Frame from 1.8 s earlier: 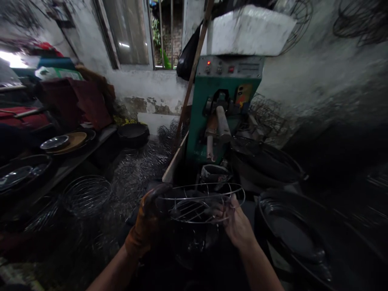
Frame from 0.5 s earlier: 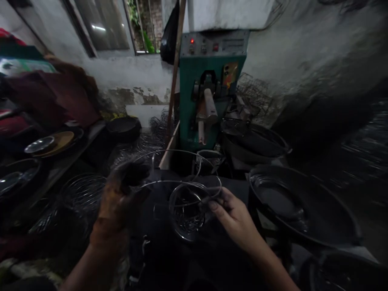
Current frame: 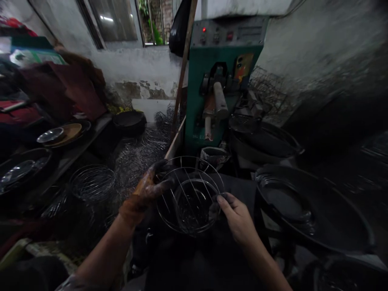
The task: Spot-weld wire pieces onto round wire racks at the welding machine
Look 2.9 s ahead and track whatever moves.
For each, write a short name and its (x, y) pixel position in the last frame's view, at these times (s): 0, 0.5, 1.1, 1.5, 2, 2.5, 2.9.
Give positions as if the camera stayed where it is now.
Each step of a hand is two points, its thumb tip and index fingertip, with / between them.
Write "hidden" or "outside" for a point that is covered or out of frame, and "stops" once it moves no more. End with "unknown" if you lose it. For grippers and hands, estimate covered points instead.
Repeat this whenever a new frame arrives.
round wire rack: (190, 195) (192, 192) (198, 190) (196, 190) (200, 191) (206, 181) (214, 164)
left hand: (173, 180)/(170, 162) (173, 182)/(169, 164) (179, 171)/(174, 163) (176, 173)/(169, 162) (176, 170)/(167, 158) (178, 169)/(169, 155) (174, 162)/(165, 143)
right hand: (216, 194)/(213, 202) (218, 189)/(214, 197) (221, 191)/(217, 200) (222, 194)/(217, 200) (255, 188)/(244, 186) (245, 176)/(240, 182) (264, 162)/(255, 169)

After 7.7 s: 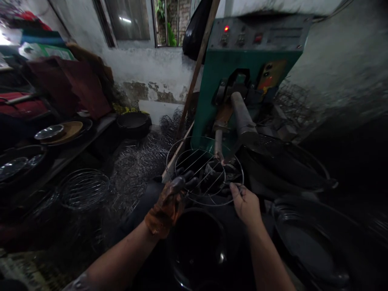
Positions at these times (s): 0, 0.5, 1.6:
round wire rack: (205, 171) (206, 173) (204, 158)
left hand: (176, 182)/(182, 173) (165, 189)/(175, 181) unknown
right hand: (230, 181)/(227, 187) (233, 183)/(231, 189) (230, 163)/(227, 166)

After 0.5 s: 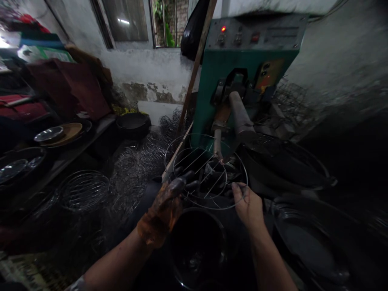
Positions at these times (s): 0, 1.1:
round wire rack: (206, 172) (203, 157)
right hand: (232, 182)/(230, 188) (229, 163)/(226, 165)

